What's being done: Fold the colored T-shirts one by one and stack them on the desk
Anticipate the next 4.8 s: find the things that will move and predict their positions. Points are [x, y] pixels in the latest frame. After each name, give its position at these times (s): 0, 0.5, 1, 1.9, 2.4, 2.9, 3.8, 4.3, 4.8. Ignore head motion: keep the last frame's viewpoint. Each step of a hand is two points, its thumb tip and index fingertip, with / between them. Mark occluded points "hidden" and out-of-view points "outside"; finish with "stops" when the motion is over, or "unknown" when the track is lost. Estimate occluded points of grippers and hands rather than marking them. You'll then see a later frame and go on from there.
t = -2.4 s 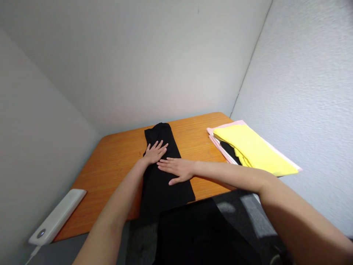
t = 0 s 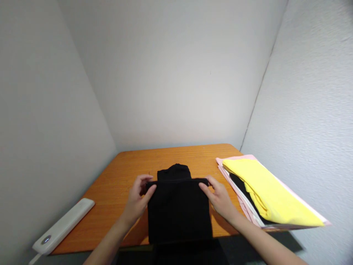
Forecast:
black T-shirt: [179, 206] [176, 191] [175, 196] [175, 196] [179, 199] [234, 188] [262, 186] [278, 183] [214, 150]
yellow T-shirt: [268, 191] [268, 191] [268, 191] [268, 191] [268, 191] [268, 191] [268, 191] [268, 186] [203, 161]
black T-shirt: [241, 188] [241, 188] [241, 188] [241, 188] [241, 188] [241, 188] [241, 188] [261, 190] [196, 158]
white T-shirt: [244, 200] [244, 200] [244, 200] [244, 200] [244, 200] [244, 200] [244, 200] [255, 194] [203, 178]
pink T-shirt: [243, 206] [243, 206] [243, 206] [243, 206] [243, 206] [243, 206] [243, 206] [251, 202] [204, 188]
left hand: [153, 186]/[151, 179] [158, 166]/[159, 166] [175, 182]/[173, 172] [176, 187]/[172, 176] unknown
right hand: [201, 184]/[204, 189] [186, 164]/[187, 166] [177, 179]/[180, 168] [177, 185]/[182, 172] [196, 206]/[206, 195] [260, 181]/[265, 177] [280, 190]/[280, 191] unknown

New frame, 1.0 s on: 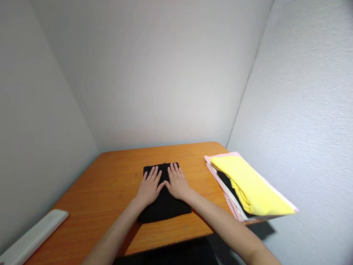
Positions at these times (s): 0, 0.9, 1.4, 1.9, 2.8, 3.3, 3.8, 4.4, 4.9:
black T-shirt: [164, 196] [164, 196] [168, 200] [222, 187] [246, 182] [260, 179] [203, 149] [107, 164] [99, 125]
yellow T-shirt: [249, 184] [249, 184] [249, 184] [249, 184] [249, 184] [251, 182] [192, 161] [115, 190] [121, 178]
black T-shirt: [228, 183] [228, 183] [228, 183] [228, 183] [228, 183] [246, 186] [185, 158] [87, 186] [99, 190]
white T-shirt: [231, 197] [231, 197] [231, 197] [231, 197] [231, 197] [240, 190] [193, 178] [93, 201] [90, 186]
pink T-shirt: [228, 202] [228, 202] [228, 202] [228, 202] [228, 202] [236, 198] [193, 189] [97, 206] [106, 218]
right hand: [165, 180]/[169, 168] [166, 186]/[171, 173] [185, 206]/[195, 195] [246, 179]/[250, 175] [261, 184]/[261, 185] unknown

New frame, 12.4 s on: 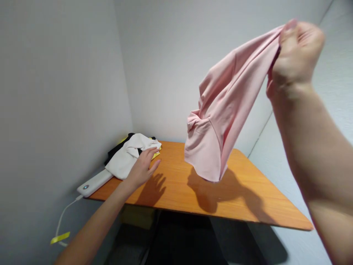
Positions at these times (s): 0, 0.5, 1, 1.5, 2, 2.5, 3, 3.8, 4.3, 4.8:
pink T-shirt: [226, 110] [221, 166] [186, 185] [189, 181] [189, 190] [233, 183] [246, 170] [254, 159] [230, 136] [218, 125]
left hand: [160, 162]/[162, 152] [169, 184]/[172, 178] [149, 183]/[148, 182] [182, 192]/[189, 191] [207, 171]/[206, 174] [190, 129]/[194, 127] [198, 81]/[184, 91] [145, 12]/[141, 25] unknown
right hand: [292, 13]/[288, 46] [280, 45]/[263, 64] [213, 172]/[218, 177] [196, 237]/[206, 246] [190, 214]/[180, 211] [275, 162]/[267, 162] [322, 77]/[352, 76] outside unknown

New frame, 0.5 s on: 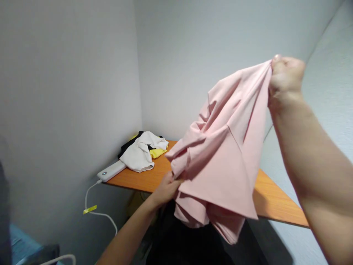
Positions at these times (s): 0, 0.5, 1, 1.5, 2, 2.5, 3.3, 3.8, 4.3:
pink T-shirt: [223, 151] [192, 175] [195, 173] [195, 178] [233, 169] [242, 151] [246, 139] [231, 128] [222, 121]
left hand: [179, 168]/[181, 166] [158, 173]/[158, 173] [188, 183]/[194, 182] [212, 165]/[211, 167] [198, 125]/[201, 124] [208, 86]/[195, 93] [175, 41]/[168, 46] unknown
right hand: [275, 59]/[262, 73] [217, 166]/[222, 171] [200, 221]/[208, 229] [195, 199]/[185, 199] [272, 156]/[266, 156] [306, 84]/[330, 84] outside/[332, 73] unknown

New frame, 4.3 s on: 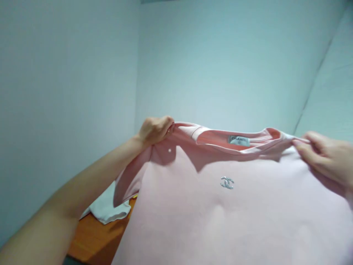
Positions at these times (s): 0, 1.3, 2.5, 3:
white T-shirt: [108, 208] [127, 195] [125, 192] [126, 195]
pink T-shirt: [226, 213] [205, 237] stops
left hand: [173, 126]/[170, 125] [155, 190]/[154, 177] [150, 176]/[147, 172] [173, 194]/[170, 187]

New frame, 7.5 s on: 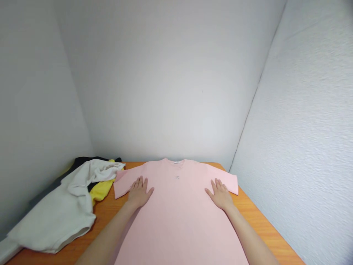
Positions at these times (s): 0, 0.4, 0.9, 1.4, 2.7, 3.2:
pink T-shirt: [178, 210] [178, 210] [178, 210] [178, 210] [178, 210] [189, 228]
left hand: [152, 189]/[145, 179] [152, 196]/[149, 184] [156, 235]/[151, 212] [169, 243]/[165, 218] outside unknown
right hand: [206, 191]/[212, 182] [210, 199]/[215, 187] [224, 239]/[225, 215] [241, 221]/[241, 206] [236, 172]/[234, 177] [236, 169]/[234, 164]

